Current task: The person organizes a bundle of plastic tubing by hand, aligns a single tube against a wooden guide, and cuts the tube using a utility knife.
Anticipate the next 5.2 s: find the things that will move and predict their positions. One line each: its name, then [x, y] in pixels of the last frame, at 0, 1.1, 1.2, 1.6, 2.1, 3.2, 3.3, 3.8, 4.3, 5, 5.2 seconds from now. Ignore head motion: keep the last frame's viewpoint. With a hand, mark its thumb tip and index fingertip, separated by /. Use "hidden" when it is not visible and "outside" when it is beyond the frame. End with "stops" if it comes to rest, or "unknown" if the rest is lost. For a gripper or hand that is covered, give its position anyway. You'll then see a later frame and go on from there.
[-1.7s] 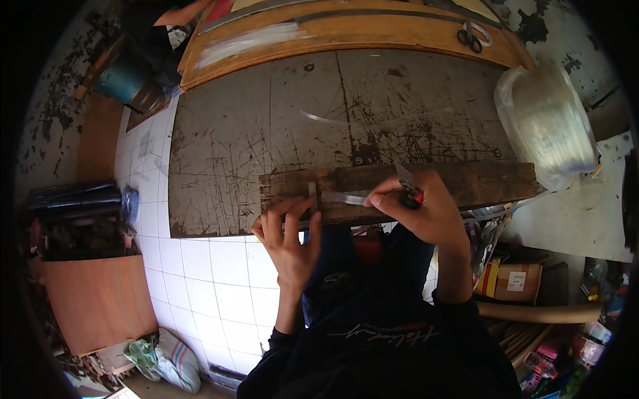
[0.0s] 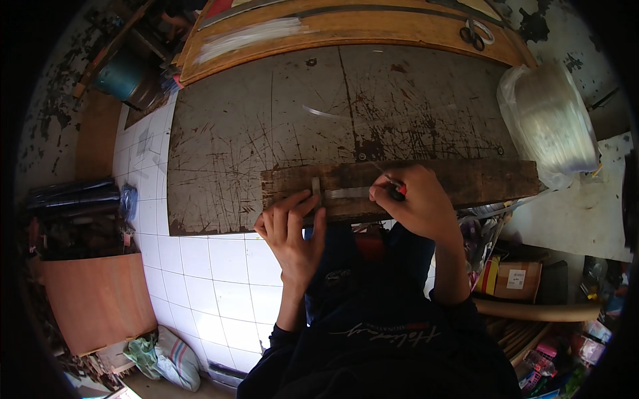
red and black utility knife: [395, 188] [395, 189] [397, 188] [399, 188] [404, 185] [530, 171] [530, 171] [529, 171] [530, 175] [494, 231] [493, 228]
clear plastic tube: [349, 193] [352, 192] [353, 192] [354, 193] [356, 192] [429, 190] [428, 190] [430, 189] [414, 189] [402, 196] [402, 196]
left hand: [320, 209]/[312, 201] [316, 214]/[325, 199] [317, 216]/[327, 202] [320, 221]/[332, 204] [327, 221]/[325, 200] [315, 230]/[329, 210] [320, 225]/[328, 212] [348, 222]/[371, 194] [461, 216]/[475, 190] [457, 207]/[477, 188] [458, 206]/[476, 189]
right hand: [374, 192]/[378, 191] [375, 191]/[382, 190] [377, 191]/[384, 189] [376, 191]/[383, 191] [380, 190]/[391, 187] [514, 183]/[524, 180] [513, 184]/[524, 182] [513, 182]/[522, 185] [515, 185]/[523, 186] [487, 229]/[502, 211] [484, 231]/[497, 218]

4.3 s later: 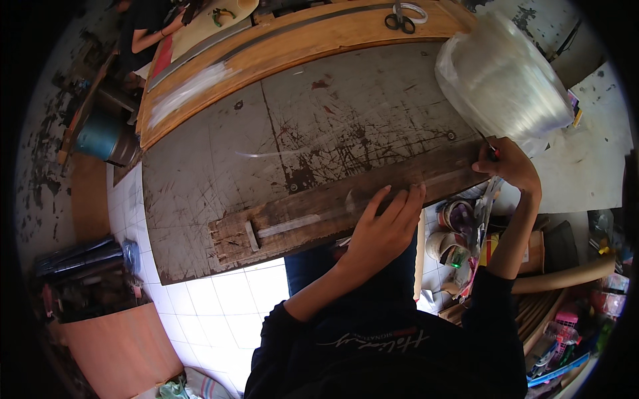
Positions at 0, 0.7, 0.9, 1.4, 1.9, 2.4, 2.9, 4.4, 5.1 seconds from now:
red and black utility knife: [492, 152] [454, 228] [454, 224] [437, 220] [437, 222] [435, 222] [437, 224] [461, 208] [458, 193]
clear plastic tube: [359, 203] [341, 216] [340, 216] [342, 218] [342, 218] [341, 219] [340, 218] [336, 212] [315, 217]
left hand: [415, 220]/[422, 190] [406, 212]/[423, 188] [406, 211]/[422, 188] [405, 213]/[421, 191] [408, 213]/[421, 193] [409, 214]/[420, 193] [419, 197]/[419, 189] [419, 194]/[418, 183] [380, 208]/[383, 198]
right hand: [476, 168]/[488, 166] [445, 228]/[460, 203] [443, 230]/[456, 213] [433, 235]/[446, 231] [432, 234]/[447, 230] [429, 235]/[445, 232] [429, 233]/[445, 230] [438, 206]/[446, 196] [426, 202]/[433, 195]

